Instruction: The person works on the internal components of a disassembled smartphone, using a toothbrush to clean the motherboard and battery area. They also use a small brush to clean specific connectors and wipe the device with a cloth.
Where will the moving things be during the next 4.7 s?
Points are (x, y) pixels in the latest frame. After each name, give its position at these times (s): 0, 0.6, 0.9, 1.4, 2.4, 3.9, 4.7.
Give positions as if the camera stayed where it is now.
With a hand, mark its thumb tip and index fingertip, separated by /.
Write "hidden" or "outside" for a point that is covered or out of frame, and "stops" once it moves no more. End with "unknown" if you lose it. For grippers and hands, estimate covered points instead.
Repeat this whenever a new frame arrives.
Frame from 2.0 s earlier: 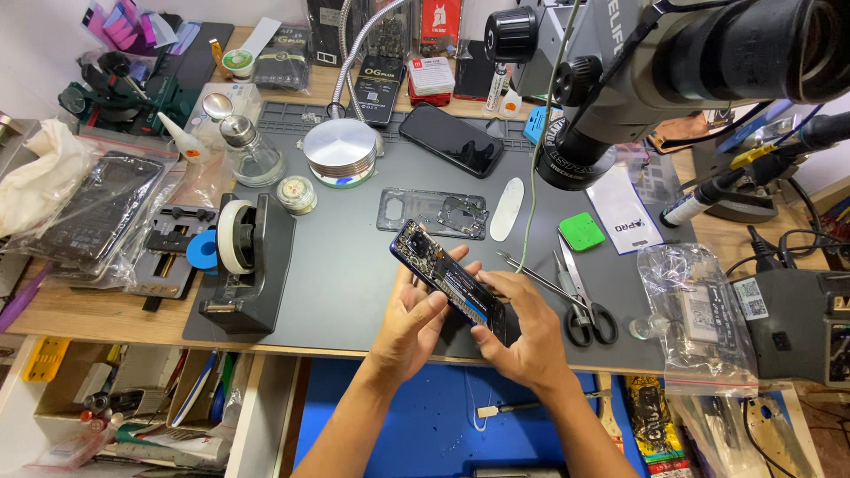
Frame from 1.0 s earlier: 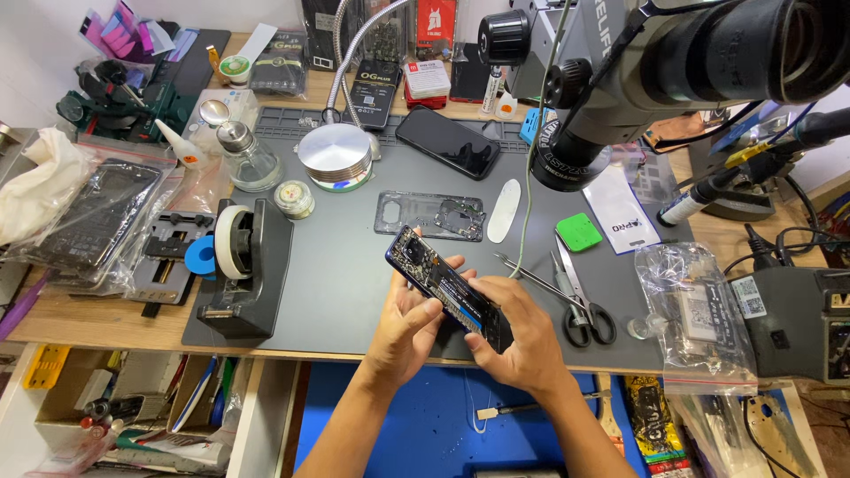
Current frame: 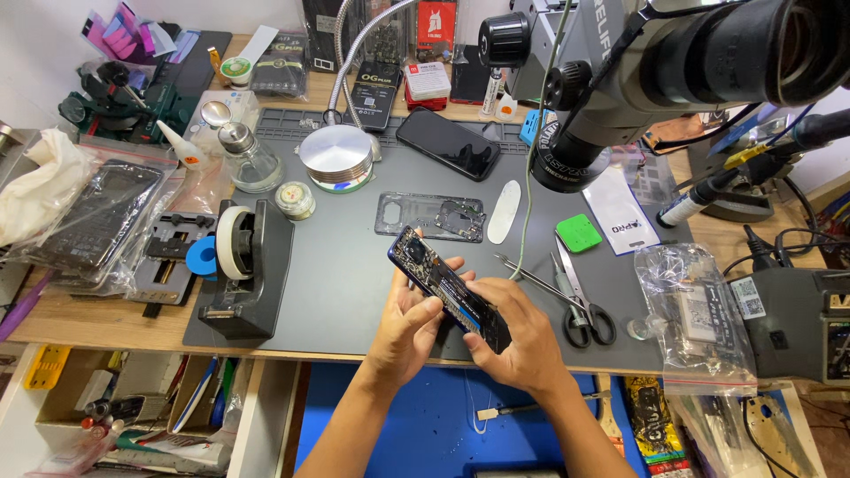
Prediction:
opened smartphone with exposed motherboard: (449, 288) (449, 285) (459, 267) (475, 268) (439, 269) (461, 296) (417, 315)
left hand: (439, 302)/(430, 251) (442, 295)/(426, 242) (470, 276)/(430, 224) (482, 275)/(453, 231) (473, 299)/(394, 227) (400, 241)/(431, 237) (381, 297)/(386, 289)
right hand: (463, 334)/(469, 285) (463, 330)/(467, 284) (484, 312)/(473, 274) (502, 310)/(482, 282) (515, 272)/(491, 266) (500, 323)/(456, 316) (431, 348)/(443, 284)

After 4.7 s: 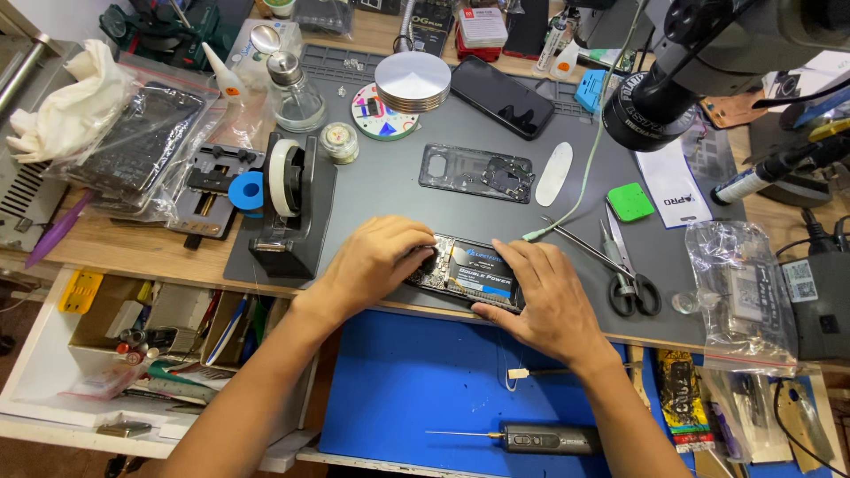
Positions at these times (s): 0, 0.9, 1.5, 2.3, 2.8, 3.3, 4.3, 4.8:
left hand: (428, 250)/(433, 241) (415, 237)/(433, 226) (405, 229)/(422, 219) (408, 231)/(422, 224) stops
right hand: (475, 305)/(494, 241) (456, 212)/(468, 256) (428, 201)/(449, 230) (452, 243)/(464, 241) (450, 241)/(465, 242) (451, 239)/(457, 233) (452, 219)/(462, 243) (431, 209)/(453, 243)

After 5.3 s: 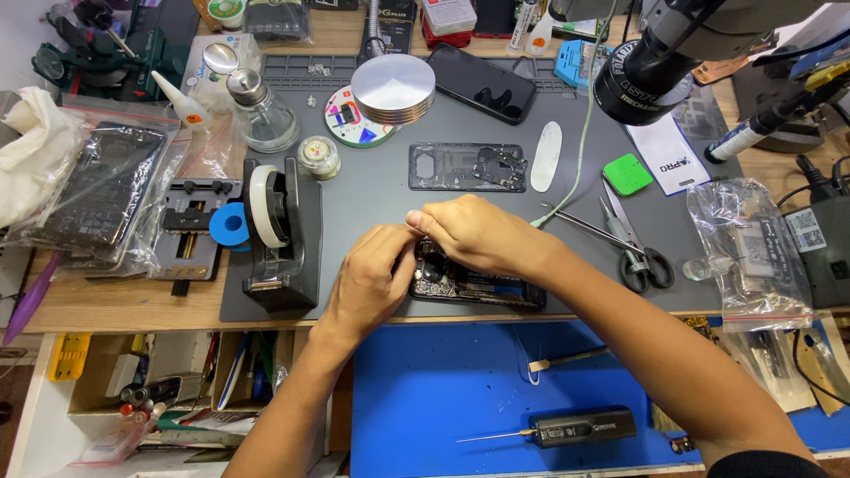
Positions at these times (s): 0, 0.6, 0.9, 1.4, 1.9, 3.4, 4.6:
opened smartphone with exposed motherboard: (475, 279) (474, 278) (462, 278) (460, 279) (455, 278) (479, 273) (463, 261)
left hand: (409, 246)/(420, 240) (415, 248)/(425, 242) (416, 249)/(425, 241) (415, 248)/(424, 241) (415, 248)/(425, 241) (425, 254)/(430, 235) (434, 267)/(437, 223)
right hand: (415, 213)/(435, 243) (460, 249)/(468, 249) (453, 256)/(466, 253) (449, 253)/(464, 252) (446, 258)/(457, 254) (500, 253)/(494, 229) (527, 290)/(528, 266)

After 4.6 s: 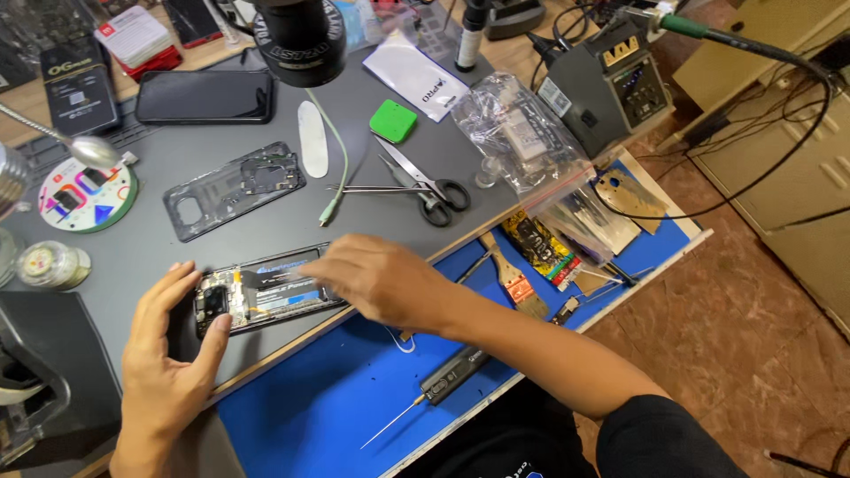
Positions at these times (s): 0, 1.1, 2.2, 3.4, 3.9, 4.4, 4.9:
white and blue toothbrush: hidden hidden hidden hidden outside (405, 263) (352, 242)
left hand: (222, 320)/(197, 276) (214, 304)/(197, 270) (174, 323)/(171, 327) outside outside (237, 304)/(201, 290) (303, 316)/(299, 308)
right hand: (324, 290)/(309, 269) (542, 277)/(553, 289) (368, 328)/(376, 341) (292, 420)/(295, 421) outside (385, 283)/(367, 280) (361, 251)/(355, 244)

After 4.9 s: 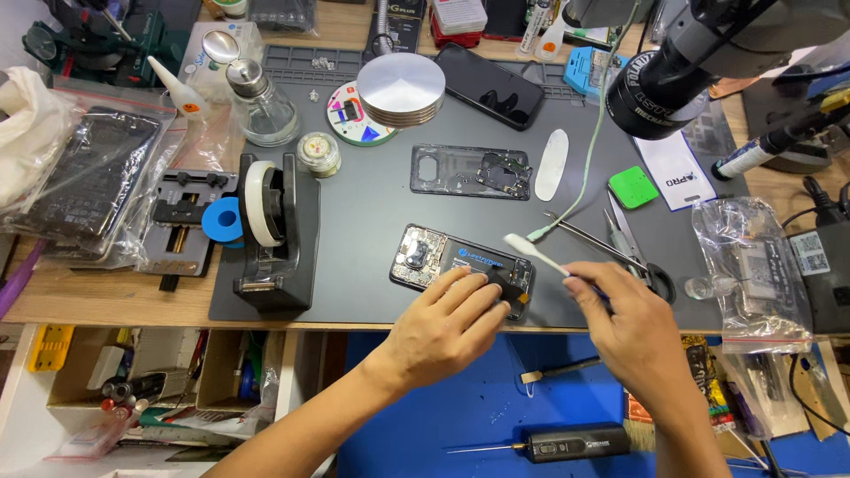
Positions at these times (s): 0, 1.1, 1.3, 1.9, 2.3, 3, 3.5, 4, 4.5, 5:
white and blue toothbrush: (564, 274) (495, 251) (494, 246) (495, 248) (497, 249) (497, 257) (526, 230) (517, 252) stops
left hand: (502, 314)/(503, 304) (498, 329)/(500, 309) (497, 330)/(500, 310) (498, 329)/(498, 311) (498, 329)/(498, 311) (499, 329)/(496, 312) (498, 327)/(495, 311) (489, 312)/(485, 298) (491, 316)/(490, 302) (492, 312)/(498, 297)
right hand: (571, 287)/(562, 276) (501, 252)/(497, 253) (499, 253)/(496, 253) (502, 248)/(502, 249) (501, 248)/(501, 249) (503, 252)/(501, 253) (537, 233)/(532, 224) (539, 222)/(540, 227) (508, 265)/(503, 242) (508, 272)/(505, 251)

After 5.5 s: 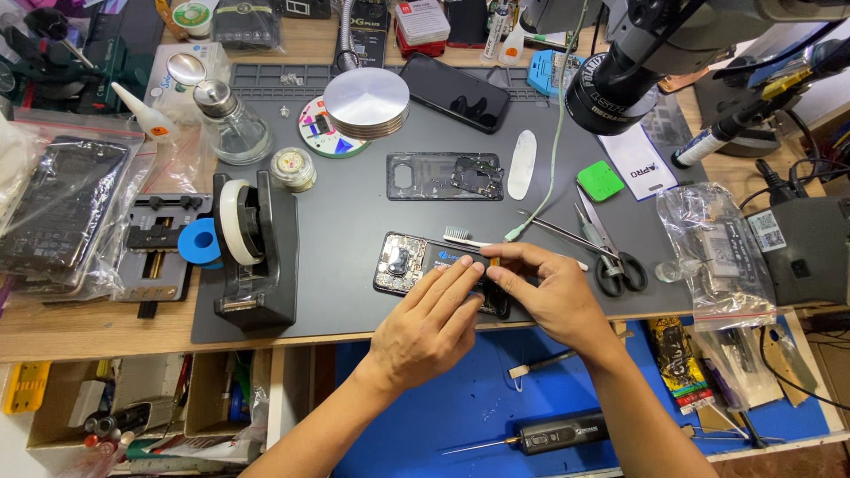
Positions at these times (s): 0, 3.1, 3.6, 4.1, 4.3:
opened smartphone with exposed motherboard: (441, 274) hidden hidden (434, 272) (424, 272)
thin cotton swab: hidden hidden hidden (233, 43) (221, 65)
right hand: (485, 269)/(480, 248) (222, 107)/(231, 91) (218, 90)/(223, 86) (253, 32)/(239, 36) (234, 52)/(229, 58)

